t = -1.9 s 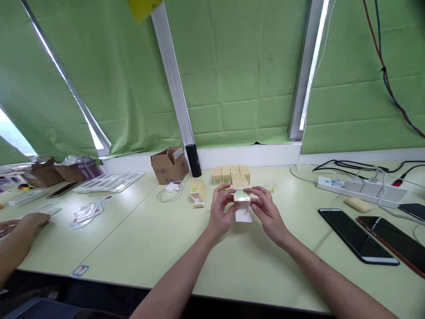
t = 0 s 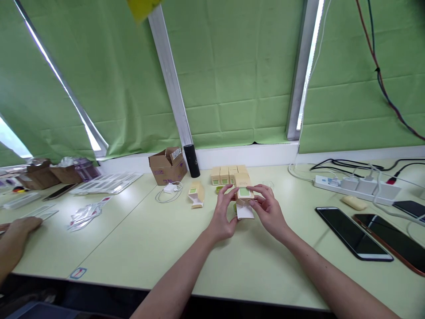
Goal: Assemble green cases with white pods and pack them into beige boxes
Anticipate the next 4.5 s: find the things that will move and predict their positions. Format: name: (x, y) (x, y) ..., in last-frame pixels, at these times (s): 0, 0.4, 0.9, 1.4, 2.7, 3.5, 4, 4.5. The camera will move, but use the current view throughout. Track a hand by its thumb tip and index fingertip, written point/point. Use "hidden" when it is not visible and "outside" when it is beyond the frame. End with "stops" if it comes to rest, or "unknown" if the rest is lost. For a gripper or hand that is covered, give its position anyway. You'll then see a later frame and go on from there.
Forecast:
left hand: (242, 217)/(238, 190) (247, 218)/(239, 189) (245, 215)/(237, 190) (241, 210)/(234, 190) (238, 207)/(231, 193) stops

